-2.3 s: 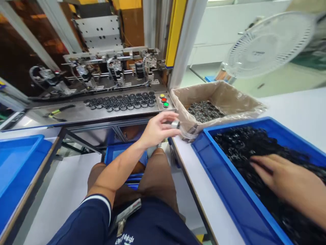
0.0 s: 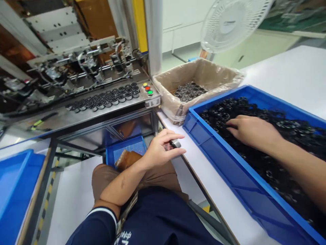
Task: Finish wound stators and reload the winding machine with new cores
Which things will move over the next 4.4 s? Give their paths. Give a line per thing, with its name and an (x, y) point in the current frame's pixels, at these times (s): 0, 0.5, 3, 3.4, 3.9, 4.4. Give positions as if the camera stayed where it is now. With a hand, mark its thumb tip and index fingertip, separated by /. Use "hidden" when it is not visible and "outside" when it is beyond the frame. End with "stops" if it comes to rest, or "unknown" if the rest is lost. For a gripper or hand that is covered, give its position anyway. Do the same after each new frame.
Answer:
silver stator core: (176, 144) (196, 151) hidden hidden hidden hidden
black plastic end cap: (172, 145) (191, 149) hidden hidden hidden hidden
left hand: (189, 152)/(187, 137) (205, 165)/(208, 141) (182, 118)/(183, 110) (154, 151)/(153, 143) unknown
right hand: (225, 127)/(230, 128) (210, 149)/(207, 147) unknown

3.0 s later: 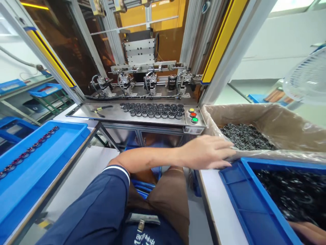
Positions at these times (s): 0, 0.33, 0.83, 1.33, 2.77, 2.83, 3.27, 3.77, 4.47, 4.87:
green and black wire cutters: (100, 110) (100, 110) (100, 110) (99, 111) hidden hidden (100, 84) (73, 62) (119, 77) (119, 78)
left hand: (228, 165)/(232, 157) (174, 179)/(176, 170) unknown

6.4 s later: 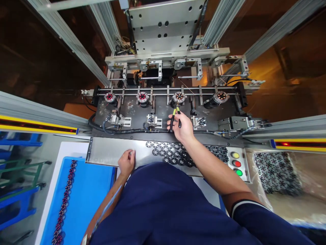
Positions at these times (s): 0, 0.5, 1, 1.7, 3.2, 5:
green and black wire cutters: (176, 114) (194, 145) (222, 116) (224, 114) (136, 154) (136, 154)
red wound stator: (110, 97) (110, 97) (110, 97) (110, 97) (108, 99) (97, 122)
red wound stator: (143, 97) (143, 97) (143, 97) (143, 97) (142, 98) (134, 132)
left hand: (134, 150)/(133, 150) (134, 151)/(133, 150) (134, 151)/(133, 150) (134, 151)/(133, 150) (104, 105)/(102, 95) (100, 126)/(102, 124)
right hand: (175, 113)/(175, 112) (207, 161)/(186, 140) (225, 116)/(220, 113) (228, 118)/(224, 113) (147, 100)/(142, 95) (130, 141)/(126, 139)

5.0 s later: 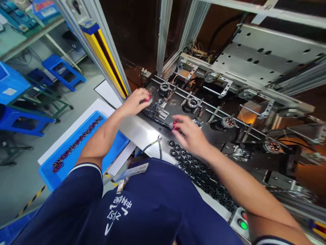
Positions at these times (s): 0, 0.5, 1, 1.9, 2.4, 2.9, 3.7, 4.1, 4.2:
red wound stator: (147, 98) (134, 131) hidden hidden hidden hidden (136, 129) stops
red wound stator: (176, 125) (143, 134) stops
copper wound stator: (229, 122) (229, 122) (229, 122) (234, 119) (253, 133) (245, 139) (131, 138) (132, 135) (132, 135)
copper wound stator: (273, 146) (273, 146) (267, 143) (260, 141) (261, 143) (265, 143) (159, 142) (138, 139) (138, 139)
left hand: (149, 103)/(150, 103) (137, 132)/(139, 131) (219, 116)/(230, 112) (234, 119)/(233, 119) (248, 137)/(256, 136) (237, 141)/(264, 138) (134, 140)/(133, 135) stops
right hand: (172, 130)/(168, 127) (151, 139)/(149, 137) unknown

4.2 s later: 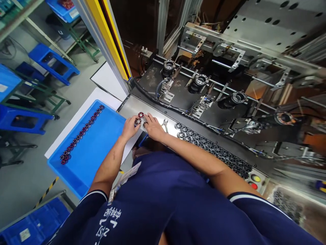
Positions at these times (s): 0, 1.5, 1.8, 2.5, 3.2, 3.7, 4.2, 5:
unwound capped stator core: hidden (175, 136) (177, 129) (182, 132) (170, 64) (167, 66) (168, 65) (170, 64)
left hand: (140, 123)/(140, 119) (171, 132)/(173, 127) (170, 126)/(170, 123) (178, 137)/(180, 128) (154, 119)/(153, 114) (157, 119)/(156, 116) (158, 123)/(157, 120) (177, 141)/(181, 137)
right hand: (147, 126)/(145, 125) (174, 140)/(168, 132) (177, 132)/(174, 127) (189, 135)/(182, 144) (169, 64)/(167, 67) (161, 63)/(165, 65) unknown

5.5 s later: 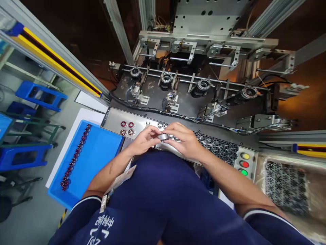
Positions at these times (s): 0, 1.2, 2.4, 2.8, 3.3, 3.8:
unwound capped stator core: (164, 137) (166, 76) hidden (164, 78) (167, 77) (167, 77)
unwound capped stator core: hidden hidden (149, 121) (139, 122) (155, 133) (176, 149)
left hand: (161, 140)/(160, 134) (157, 131)/(160, 126) (148, 123)/(148, 120) (139, 126)/(136, 118) (153, 139)/(151, 128) (174, 152)/(176, 141)
right hand: (163, 140)/(158, 132) (166, 75)/(165, 80) unknown

